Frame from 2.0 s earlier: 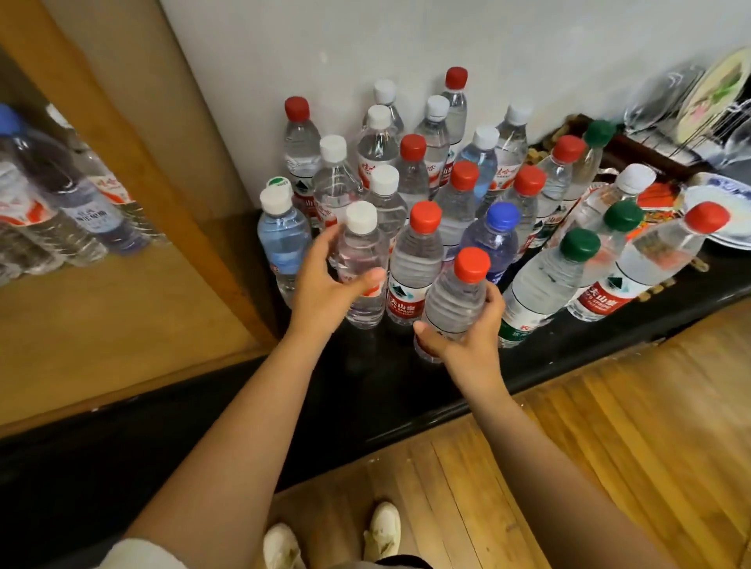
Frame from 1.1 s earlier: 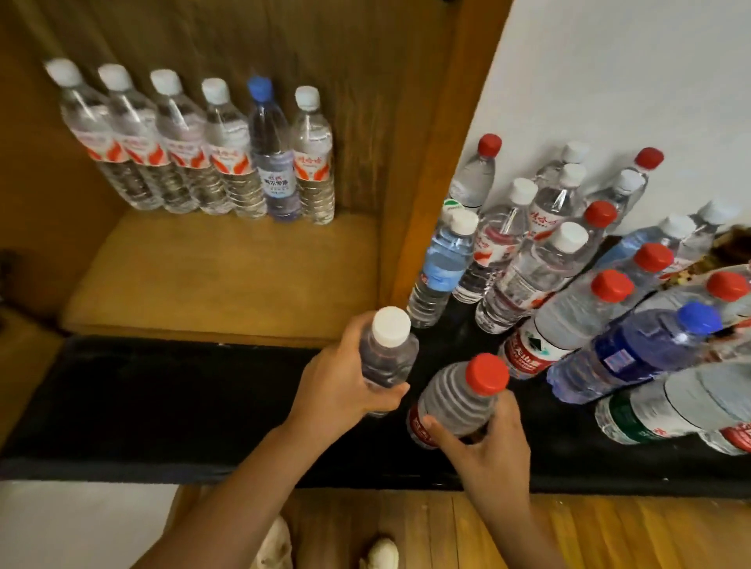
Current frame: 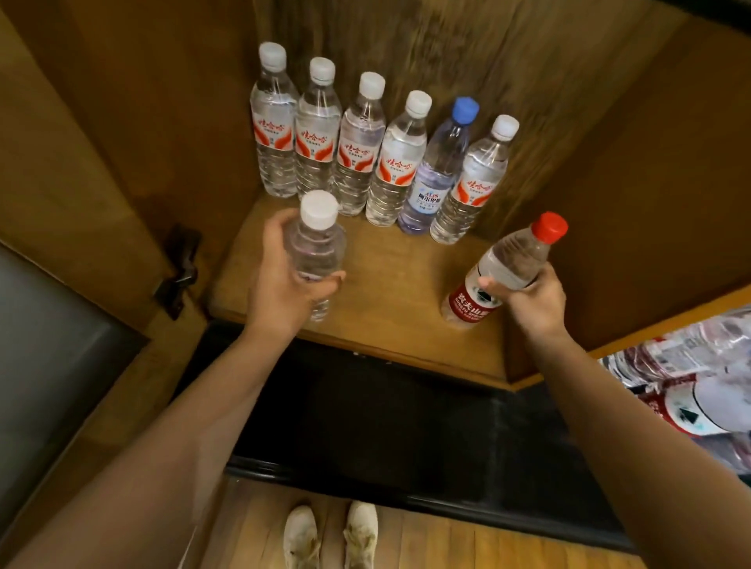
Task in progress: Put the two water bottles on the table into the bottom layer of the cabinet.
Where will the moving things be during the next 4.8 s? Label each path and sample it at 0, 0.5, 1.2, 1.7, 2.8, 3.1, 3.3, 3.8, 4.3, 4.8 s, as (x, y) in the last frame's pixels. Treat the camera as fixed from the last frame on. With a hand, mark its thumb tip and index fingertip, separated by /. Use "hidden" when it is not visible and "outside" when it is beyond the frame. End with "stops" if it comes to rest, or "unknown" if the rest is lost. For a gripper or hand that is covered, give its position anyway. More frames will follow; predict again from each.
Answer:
white-capped water bottle with red and white label: (316, 255) (306, 258) (281, 182) (260, 156) (262, 144) stops
red-capped water bottle: (499, 272) (509, 227) (508, 205) (508, 200) stops
left hand: (344, 279)/(301, 210) (347, 306)/(297, 275) (301, 227)/(261, 214) (287, 200)/(247, 202) (270, 168)/(271, 187) (269, 169)/(265, 194) (269, 170)/(263, 195) (317, 247)/(325, 247) (457, 401)/(468, 399) (655, 459)/(626, 410)
right hand: (478, 278)/(511, 255) (492, 230)/(519, 214) (494, 214)/(521, 190) (497, 208)/(527, 190) (502, 210)/(536, 182) (502, 213)/(537, 184) (503, 212)/(537, 186) (474, 251)/(513, 229) (524, 426)/(522, 400) outside

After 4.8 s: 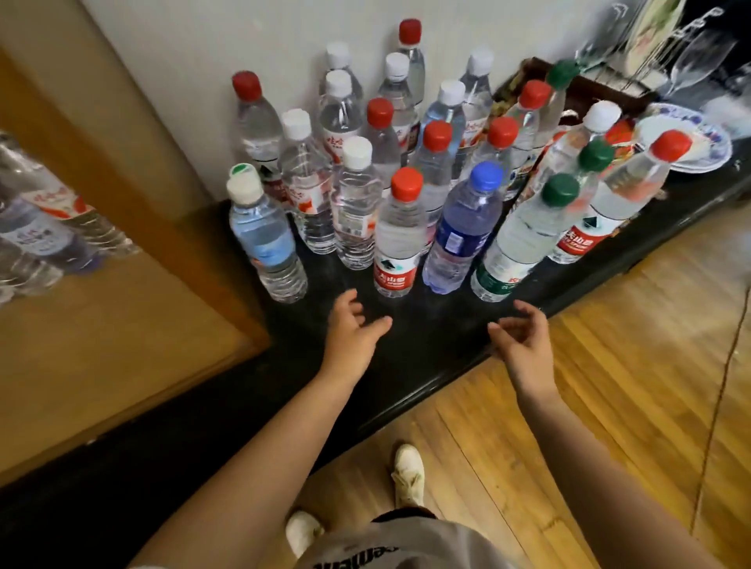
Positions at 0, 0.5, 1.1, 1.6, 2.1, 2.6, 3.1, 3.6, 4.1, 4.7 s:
red-capped water bottle: (399, 237) (407, 233) (391, 274) (239, 405) outside outside outside outside outside outside
green-capped water bottle: (520, 242) (522, 241) (503, 270) (328, 360) (124, 440) outside (54, 340) (32, 347) outside outside
left hand: (387, 320)/(359, 291) (422, 206)/(398, 181) (410, 247)/(394, 223) (253, 380)/(229, 350) outside outside outside outside outside outside
right hand: (487, 325)/(508, 302) (504, 264)/(547, 222) (483, 294)/(504, 248) (306, 413)/(319, 346) (69, 522)/(91, 434) outside (32, 418)/(45, 328) outside/(21, 356) outside outside

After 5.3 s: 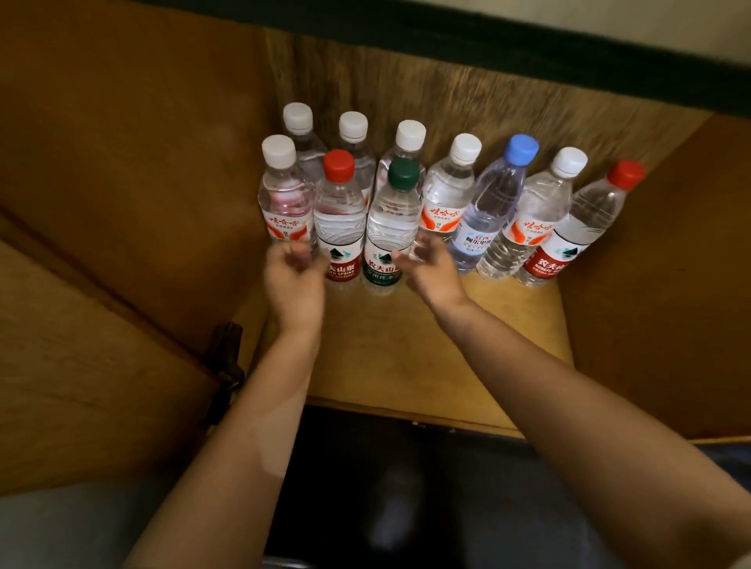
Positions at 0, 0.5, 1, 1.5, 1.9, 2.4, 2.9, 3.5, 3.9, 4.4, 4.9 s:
white-capped water bottle with red and white label: outside outside outside outside outside outside outside outside (737, 440) (654, 521) (508, 462)
blue-capped bottle with dark blue label: outside outside outside outside outside outside outside outside outside (681, 507) (545, 444)
left hand: (328, 252)/(310, 243) (344, 164)/(356, 135) (352, 166)/(355, 137) (349, 175)/(353, 125) (421, 298)/(435, 257) (666, 482)/(696, 488) outside outside outside outside (653, 510)/(606, 455)
right hand: (392, 254)/(413, 232) (395, 189)/(386, 152) (397, 187)/(388, 154) (390, 218)/(389, 139) (478, 340)/(485, 279) outside outside outside outside outside (565, 514)/(589, 446)

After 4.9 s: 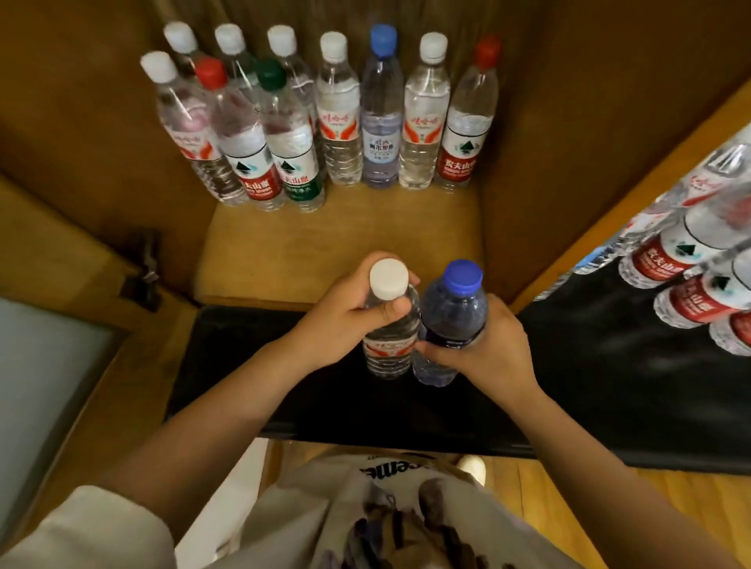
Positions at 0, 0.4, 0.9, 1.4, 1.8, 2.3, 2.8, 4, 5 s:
white-capped water bottle with red and white label: (390, 323) (345, 225) (347, 221) (356, 222) (345, 187) (338, 150) (336, 145) stops
blue-capped bottle with dark blue label: (449, 323) (418, 249) (421, 249) (418, 243) (404, 206) (392, 166) (389, 148) (381, 143) (381, 143)
white-capped bottle with light blue label: (598, 257) (598, 257) (598, 257) (598, 257) (598, 257) (598, 257) (598, 257) (598, 257) (580, 242)
red-capped water bottle: (710, 293) (710, 293) (710, 293) (710, 293) (710, 293) (710, 293) (710, 293) (710, 293) (720, 269)
left hand: (425, 299)/(416, 277) (371, 207)/(368, 184) (373, 264)/(346, 196) (363, 268)/(337, 230) (354, 232)/(324, 206) (344, 195)/(322, 185) (336, 194)/(320, 184) (452, 325)/(465, 315) (647, 192)/(615, 164)
right hand: (416, 346)/(452, 301) (375, 260)/(417, 225) (392, 288)/(429, 239) (388, 281)/(418, 241) (376, 245)/(408, 206) (374, 206)/(396, 173) (376, 184)/(396, 161) (521, 362)/(512, 338) outside

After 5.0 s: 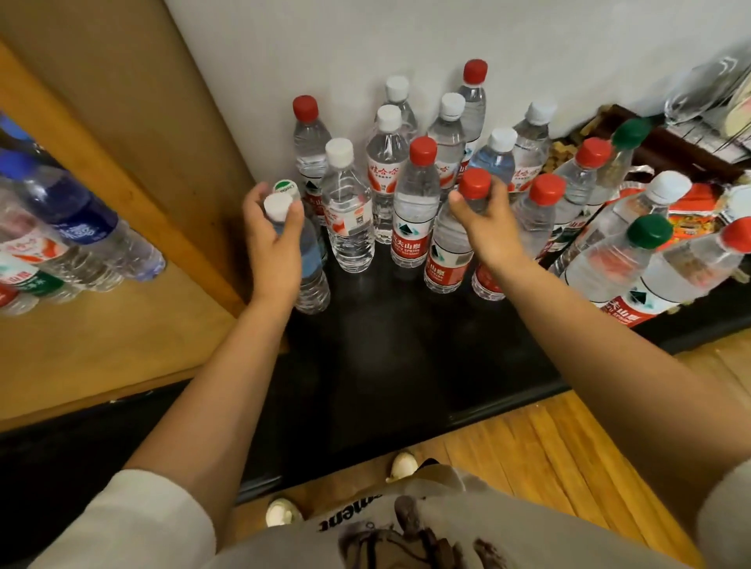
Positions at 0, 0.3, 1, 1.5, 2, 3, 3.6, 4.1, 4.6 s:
white-capped bottle with light blue label: (299, 256) (302, 260) (280, 379) (264, 395) (206, 395) (43, 312) (81, 300) (106, 235) (112, 212)
red-capped water bottle: (455, 233) (448, 240) (366, 340) (348, 355) (320, 358) (204, 289) (187, 285) (192, 232) (197, 205)
left hand: (297, 203)/(271, 184) (290, 206)/(288, 201) (278, 338)/(287, 324) (307, 397)/(260, 347) (255, 408)/(223, 368) (126, 330)/(88, 296) (151, 341)/(126, 315) (173, 281)/(146, 279) (186, 254)/(161, 263)
right hand: (446, 196)/(468, 176) (441, 204)/(447, 196) (348, 328)/(343, 311) (334, 397)/(340, 328) (303, 405)/(311, 343) (183, 329)/(203, 272) (170, 323)/(198, 273) (181, 272)/(209, 231) (196, 243)/(219, 205)

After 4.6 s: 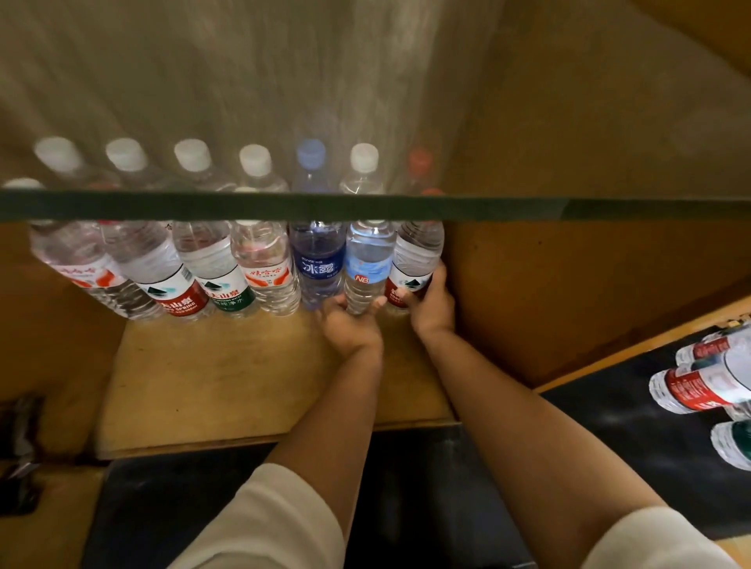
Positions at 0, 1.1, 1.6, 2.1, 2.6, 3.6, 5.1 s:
white-capped bottle with light blue label: (368, 258) (386, 263) stops
white-capped water bottle with red and white label: (572, 294) (572, 294) (572, 294) (572, 294) (565, 291) (597, 404) (359, 417)
red-capped water bottle: (640, 312) (640, 312) (640, 312) (640, 312) (643, 306) (661, 398) (431, 423)
left hand: (383, 299)/(348, 301) (363, 322)/(349, 303) (429, 454)/(446, 449) (600, 421)/(595, 378) (630, 261)/(600, 234) (680, 390)/(635, 360) (419, 467)/(343, 384)
right hand: (401, 292)/(427, 258) (390, 323)/(423, 290) (490, 482)/(478, 461) (684, 465)/(676, 448) (645, 311)/(673, 282) (665, 413)/(660, 359) (421, 479)/(437, 408)

